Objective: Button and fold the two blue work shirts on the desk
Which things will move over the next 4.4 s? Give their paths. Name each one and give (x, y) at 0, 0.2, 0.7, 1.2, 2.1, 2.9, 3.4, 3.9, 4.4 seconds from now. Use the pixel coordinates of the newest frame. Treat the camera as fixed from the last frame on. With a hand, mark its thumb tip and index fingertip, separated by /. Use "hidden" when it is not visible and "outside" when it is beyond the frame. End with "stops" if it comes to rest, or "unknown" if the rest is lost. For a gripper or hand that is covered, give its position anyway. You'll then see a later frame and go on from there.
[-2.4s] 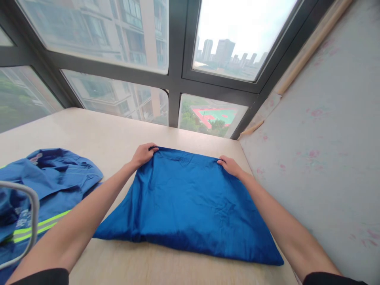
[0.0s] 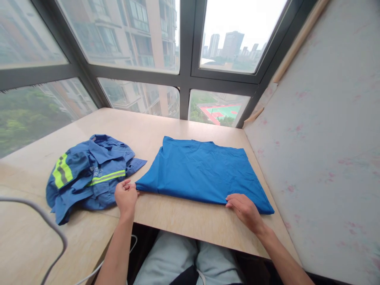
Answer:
bright blue CEVA work shirt: (203, 171) (203, 170) (204, 171) (205, 173) (201, 173) (198, 175) (200, 176) (197, 177) (198, 179)
left hand: (134, 183)/(131, 180) (139, 181)/(133, 180) (139, 183)/(137, 182) (139, 183)/(137, 183) (143, 184)/(137, 181) (144, 175)/(138, 178) (158, 167)/(154, 171) (150, 168)/(148, 164) (170, 163)/(167, 155)
right hand: (229, 202)/(228, 206) (226, 205)/(224, 204) (219, 204)/(216, 206) (225, 206)/(221, 209) (242, 213)/(239, 214) (245, 206)/(245, 191) (215, 177)/(220, 168) (231, 178)/(236, 169) (203, 161)/(206, 152)

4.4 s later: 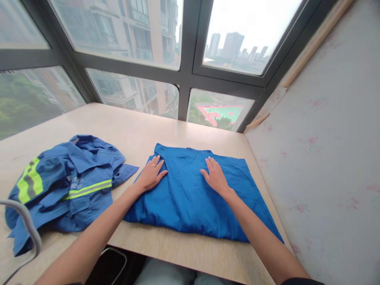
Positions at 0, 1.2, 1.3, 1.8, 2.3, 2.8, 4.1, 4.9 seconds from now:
left hand: (166, 171)/(163, 161) (150, 153)/(150, 156) (154, 150)/(152, 154) (154, 148)/(154, 150) (154, 148)/(154, 149) (155, 149)/(153, 149) (169, 160)/(160, 152) (159, 154)/(154, 154)
right hand: (203, 169)/(206, 159) (231, 154)/(229, 154) (236, 153)/(234, 151) (245, 161)/(247, 159) (247, 170)/(247, 170) (246, 169)/(247, 170) (253, 197)/(258, 196) (258, 201)/(261, 194)

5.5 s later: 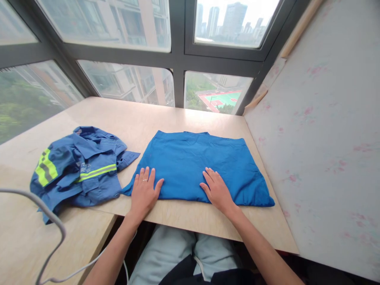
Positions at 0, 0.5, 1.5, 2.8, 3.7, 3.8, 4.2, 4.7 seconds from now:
bright blue CEVA work shirt: (199, 166) (197, 165) (204, 170) (198, 174) (203, 176) (201, 175) (180, 175) (193, 169)
left hand: (162, 181)/(154, 170) (150, 180)/(142, 170) (147, 176)/(137, 171) (137, 188)/(139, 181) (183, 189)/(180, 167) (172, 184)/(169, 166) (140, 177)/(143, 154) (230, 192)/(227, 169)
right hand: (201, 184)/(201, 172) (237, 191)/(236, 177) (245, 203)/(250, 189) (194, 147)/(195, 142) (175, 140)/(179, 137) (175, 137)/(177, 134) (159, 121)/(163, 117) (205, 137)/(207, 136)

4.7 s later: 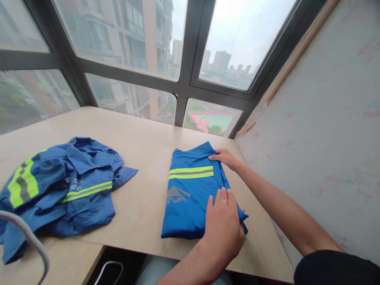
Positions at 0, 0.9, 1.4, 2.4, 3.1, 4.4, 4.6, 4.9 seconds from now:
bright blue CEVA work shirt: (197, 190) (208, 191) (209, 191) (212, 190) (210, 190) (213, 201) (213, 202) (217, 204)
left hand: (237, 215)/(231, 191) (249, 225)/(241, 204) (254, 228)/(244, 207) (201, 225)/(191, 209) (177, 230)/(189, 205) (202, 212)/(201, 211) (204, 219)/(199, 212) (200, 213)/(198, 214)
right hand: (208, 158)/(209, 157) (222, 164)/(221, 162) (222, 165)/(221, 162) (214, 187)/(215, 176) (216, 188)/(218, 178) (218, 197)/(219, 186) (220, 198)/(221, 187) (228, 201)/(229, 189)

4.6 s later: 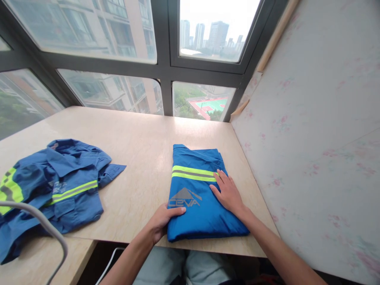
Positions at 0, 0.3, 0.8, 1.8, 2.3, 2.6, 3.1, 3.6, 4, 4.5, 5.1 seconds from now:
bright blue CEVA work shirt: (201, 190) (205, 191) (214, 195) (215, 190) (216, 190) (216, 190) (227, 187) (228, 182) (231, 188) stops
left hand: (188, 209)/(188, 201) (184, 203)/(186, 203) (197, 222)/(191, 216) (200, 220)/(192, 214) unknown
right hand: (211, 185)/(213, 174) (219, 187)/(221, 175) (230, 191)/(230, 178) (192, 164)/(194, 154) (204, 157)/(201, 154) (208, 156)/(203, 154) (221, 155)/(217, 151) (220, 154)/(216, 151) (212, 176)/(209, 165) (207, 212)/(209, 192) (201, 204)/(204, 187)

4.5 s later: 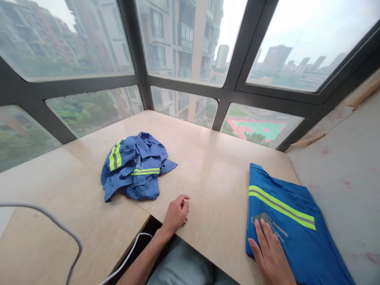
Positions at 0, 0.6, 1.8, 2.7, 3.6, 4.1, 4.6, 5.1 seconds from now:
darker blue work shirt with pockets: (134, 166) (134, 166) (190, 197) (186, 208) (200, 199) (203, 184) (218, 192) (206, 209)
left hand: (189, 201)/(190, 200) (141, 182)/(132, 175) (184, 192)/(192, 189) (185, 199)/(173, 195) (170, 159)/(169, 157) (119, 107)/(127, 111) (173, 95)/(177, 99) (183, 164)/(179, 161)
right hand: (250, 242)/(257, 221) (248, 230)/(250, 213) unknown

